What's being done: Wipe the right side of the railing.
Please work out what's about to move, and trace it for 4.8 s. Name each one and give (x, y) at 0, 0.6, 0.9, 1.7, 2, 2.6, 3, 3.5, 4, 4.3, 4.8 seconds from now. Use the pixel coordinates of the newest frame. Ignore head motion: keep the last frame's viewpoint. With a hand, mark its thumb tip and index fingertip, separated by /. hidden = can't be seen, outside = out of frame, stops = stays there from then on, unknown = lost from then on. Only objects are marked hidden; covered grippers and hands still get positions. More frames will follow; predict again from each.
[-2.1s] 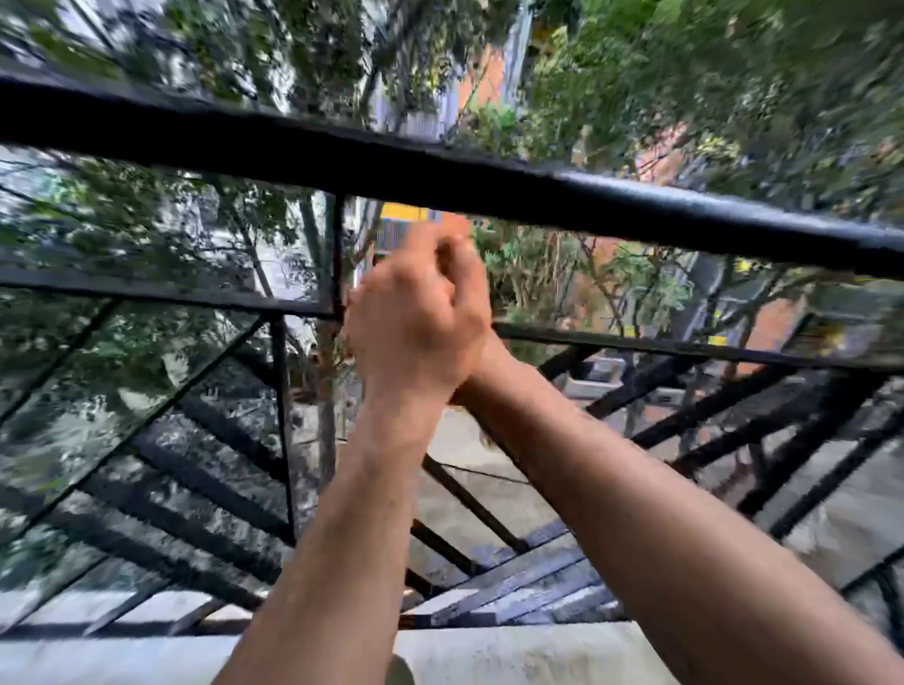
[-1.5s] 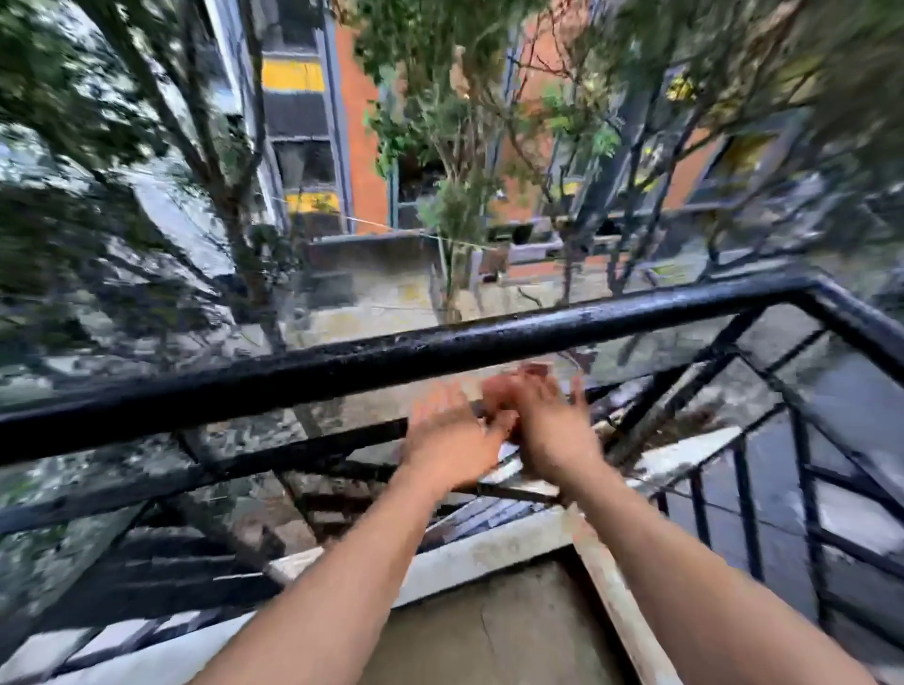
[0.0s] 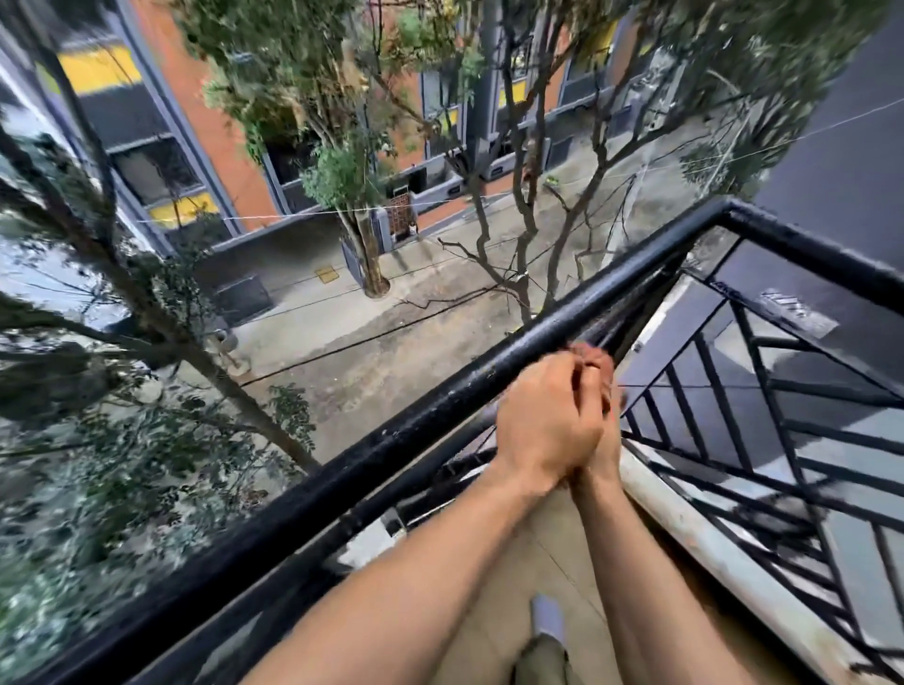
red checked cloth: (590, 362) (337, 471) (193, 559) (30, 684) (294, 509) (427, 421) (359, 553) (282, 598) (199, 627) (396, 541) (533, 342)
left hand: (593, 371)/(585, 377) (525, 406)/(490, 370) (478, 414)/(447, 392) (119, 570)/(95, 589) (72, 628)/(95, 577) (327, 571)/(272, 453) (311, 542)/(325, 445) (214, 475)/(313, 466) (321, 575)/(337, 569) (341, 560)/(354, 527) (445, 410)/(421, 365)
right hand: (549, 393)/(561, 384) (378, 551)/(384, 493) (198, 648)/(221, 591) outside (286, 566)/(261, 499) (376, 493)/(407, 417) (366, 613)/(347, 565) outside/(244, 640) (292, 641)/(296, 590) (394, 559)/(372, 527) (503, 340)/(499, 329)

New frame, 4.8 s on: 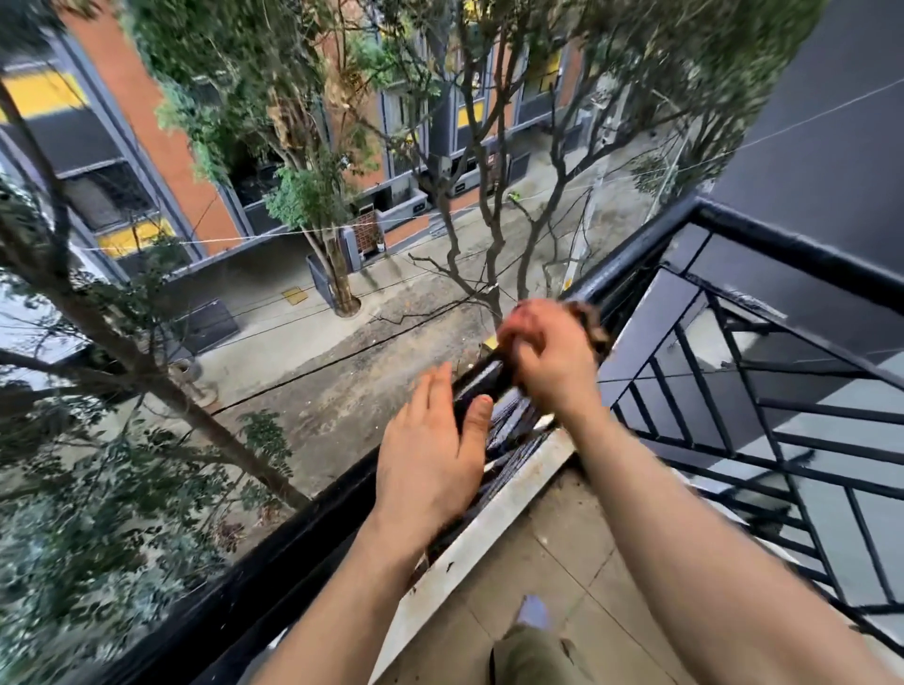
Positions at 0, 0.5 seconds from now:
red checked cloth: (551, 328) (616, 251)
left hand: (486, 390)/(453, 353) (579, 291)/(531, 277)
right hand: (524, 328)/(517, 319) (587, 258)/(580, 248)

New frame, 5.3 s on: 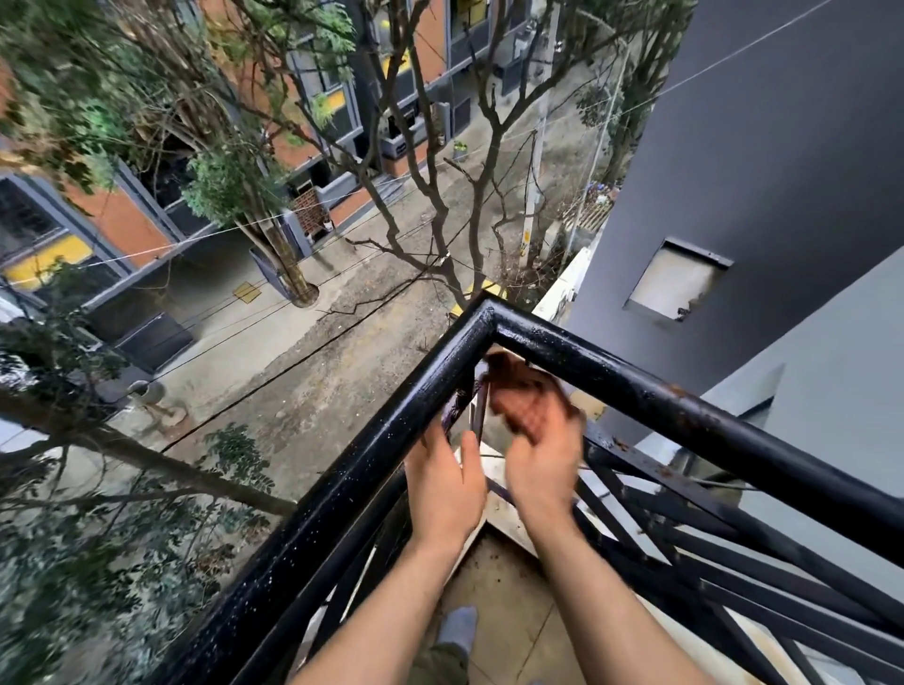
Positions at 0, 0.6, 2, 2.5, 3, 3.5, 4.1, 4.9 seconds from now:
red checked cloth: (523, 393) (578, 417) hidden (674, 398) outside outside outside outside
left hand: (468, 432)/(449, 412) (566, 443)/(565, 418) (577, 306)/(574, 299) (670, 342)/(656, 320) (819, 394)/(793, 388) outside outside outside
right hand: (525, 437)/(527, 393) (579, 447)/(582, 438) (553, 390)/(567, 318) (629, 376)/(645, 348) (882, 558)/outside outside outside outside

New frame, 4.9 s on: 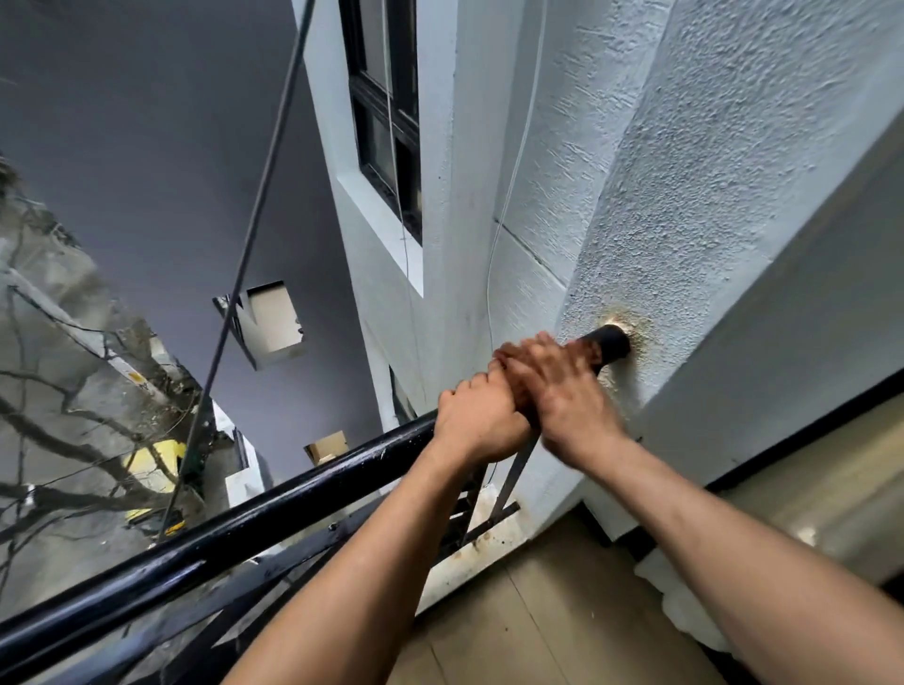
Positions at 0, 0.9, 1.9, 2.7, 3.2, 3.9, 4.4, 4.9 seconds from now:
red checked cloth: (534, 364) (562, 374) (254, 589) outside outside outside (288, 543) (498, 466)
left hand: (521, 414)/(497, 372) (492, 436)/(520, 412) outside/(112, 584) outside outside outside (191, 615)/(211, 595) (383, 520)/(366, 495)
right hand: (562, 390)/(537, 339) (497, 415)/(501, 406) (200, 595)/(248, 560) outside outside outside (269, 604)/(271, 569) (491, 464)/(481, 429)

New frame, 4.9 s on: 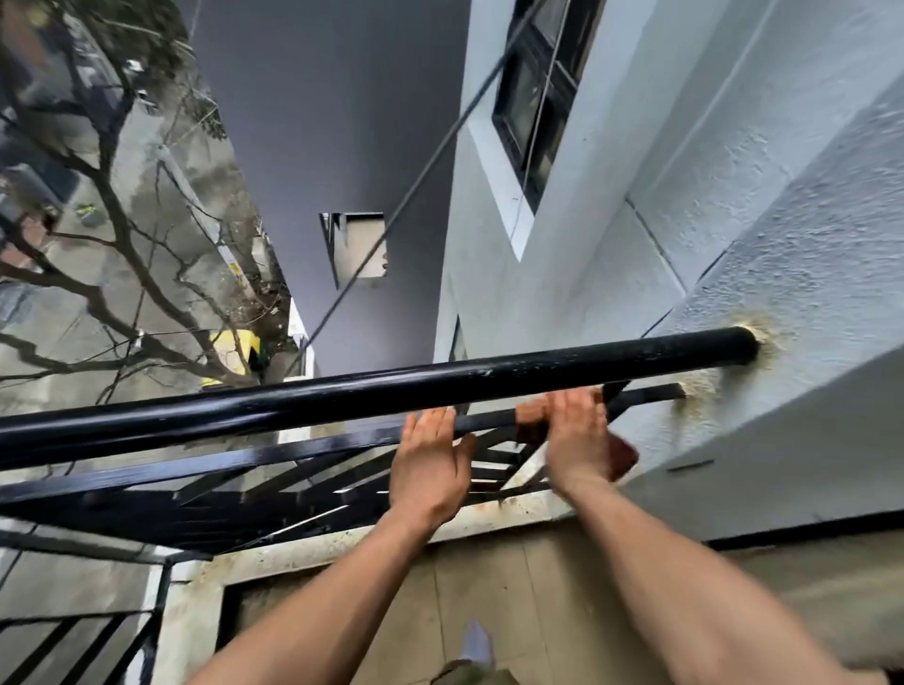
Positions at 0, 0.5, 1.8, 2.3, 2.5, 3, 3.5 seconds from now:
red checked cloth: (576, 431) (569, 413) (598, 411) (606, 404) (505, 410) (316, 440) outside
left hand: (469, 435)/(451, 412) (540, 423)/(533, 407) (575, 409)/(576, 416) (505, 461)/(510, 407) (462, 479)/(455, 419) (228, 522)/(211, 455) outside
right hand: (572, 425)/(569, 392) (547, 433)/(556, 398) (608, 391)/(621, 374) (586, 401)/(604, 396) (484, 433)/(471, 407) (307, 469)/(300, 430) outside

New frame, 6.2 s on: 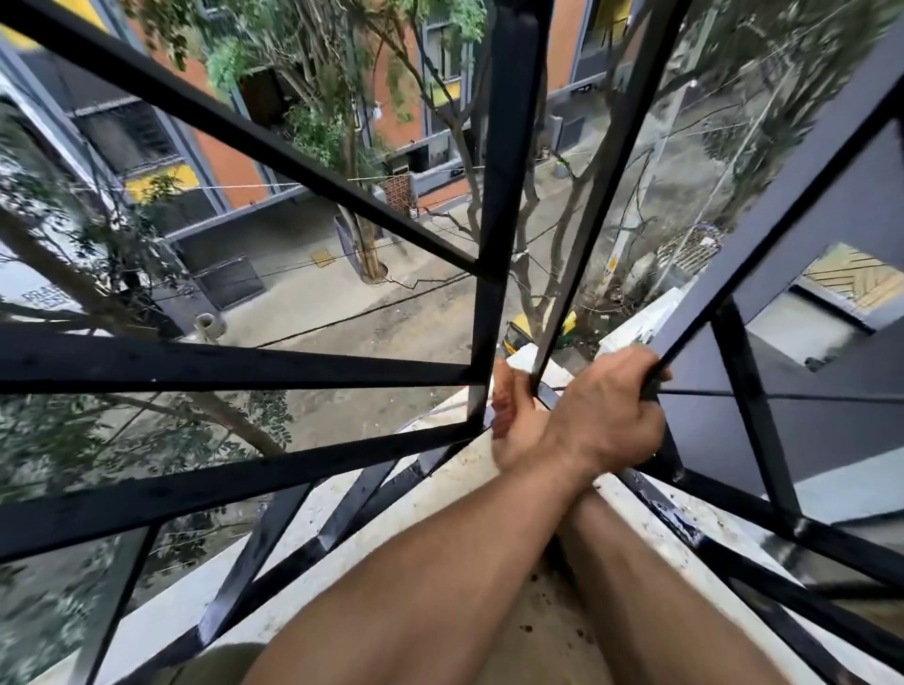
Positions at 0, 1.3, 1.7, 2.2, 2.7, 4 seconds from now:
red checked cloth: hidden hidden (595, 456) (636, 422) (705, 324) hidden
left hand: (637, 401)/(658, 378) (604, 378)/(607, 391) (624, 427)/(618, 464) (617, 417)/(632, 400) (666, 345)/(722, 327) unknown

